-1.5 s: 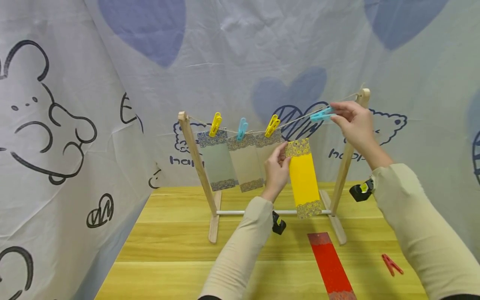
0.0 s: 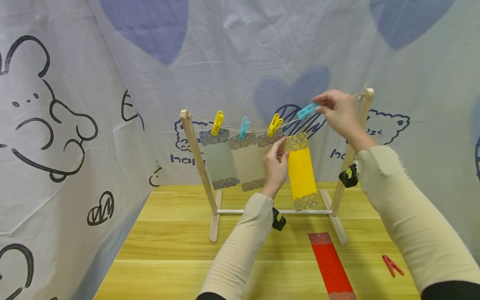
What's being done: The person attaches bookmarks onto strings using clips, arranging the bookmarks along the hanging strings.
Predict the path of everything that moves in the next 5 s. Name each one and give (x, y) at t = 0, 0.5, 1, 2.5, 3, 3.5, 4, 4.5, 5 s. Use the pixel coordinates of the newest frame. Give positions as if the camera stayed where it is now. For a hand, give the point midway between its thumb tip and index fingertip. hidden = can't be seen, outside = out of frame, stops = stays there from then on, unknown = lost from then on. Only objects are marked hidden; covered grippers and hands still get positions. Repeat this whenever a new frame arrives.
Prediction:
yellow bookmark: (301, 172) (300, 171) (299, 168) (297, 167) (298, 165) (299, 165) (298, 155) stops
light blue clothespin: (307, 111) (303, 115) (302, 122) (301, 125) (302, 126) (302, 126) (300, 120) stops
left hand: (283, 144) (282, 143) (282, 142) (284, 140) (285, 138) (284, 139) (279, 142) (277, 149) (278, 159)
right hand: (310, 107) (304, 110) (304, 115) (301, 117) (303, 119) (302, 119) (311, 113) (327, 124) (340, 140)

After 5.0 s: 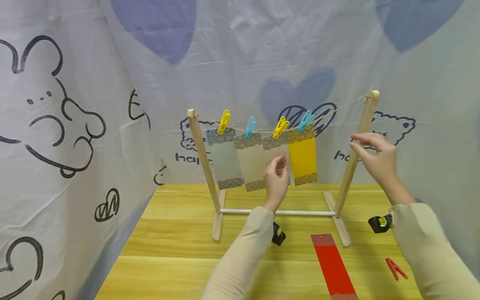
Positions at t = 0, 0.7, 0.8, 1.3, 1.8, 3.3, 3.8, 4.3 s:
left hand: (283, 160) (283, 181) (283, 184) (288, 202) (301, 221) (324, 245) unknown
right hand: (345, 141) (364, 184) (366, 191) (378, 225) (386, 248) unknown

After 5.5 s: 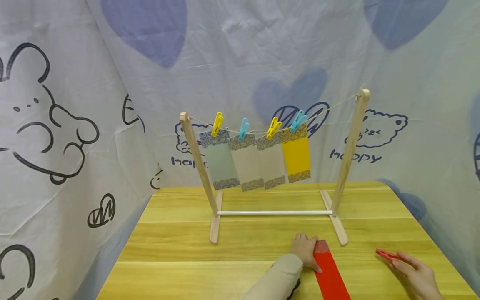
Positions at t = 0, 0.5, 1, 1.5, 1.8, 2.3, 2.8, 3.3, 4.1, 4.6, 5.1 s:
red bookmark: (330, 276) (328, 276) (326, 273) (330, 265) (329, 256) (330, 236) (330, 218) (333, 204) (330, 183) (328, 174) (326, 166)
red clothespin: (389, 256) (387, 255) (389, 247) (391, 239) (396, 229) (403, 201) (405, 172) (410, 139) (388, 99) (356, 94) (336, 100)
left hand: (314, 249) (316, 250) (314, 245) (316, 232) (315, 221) (316, 205) (315, 187) (316, 175) (311, 158) (309, 150) (306, 144)

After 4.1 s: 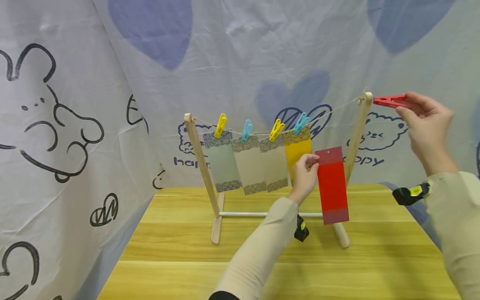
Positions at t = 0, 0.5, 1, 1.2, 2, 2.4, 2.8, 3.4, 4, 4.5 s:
red bookmark: (332, 185) (330, 176) (328, 168) (326, 166) (327, 161) (326, 159) (324, 160) (322, 155) stops
red clothespin: (391, 102) (358, 97) (339, 103) (337, 104) (337, 114) (336, 116) stops
left hand: (314, 159) (312, 151) (308, 145) (308, 145) (308, 142) (309, 140) stops
right hand: (390, 103) (361, 94) (339, 98) (337, 100) (336, 109) (336, 111) (335, 113) stops

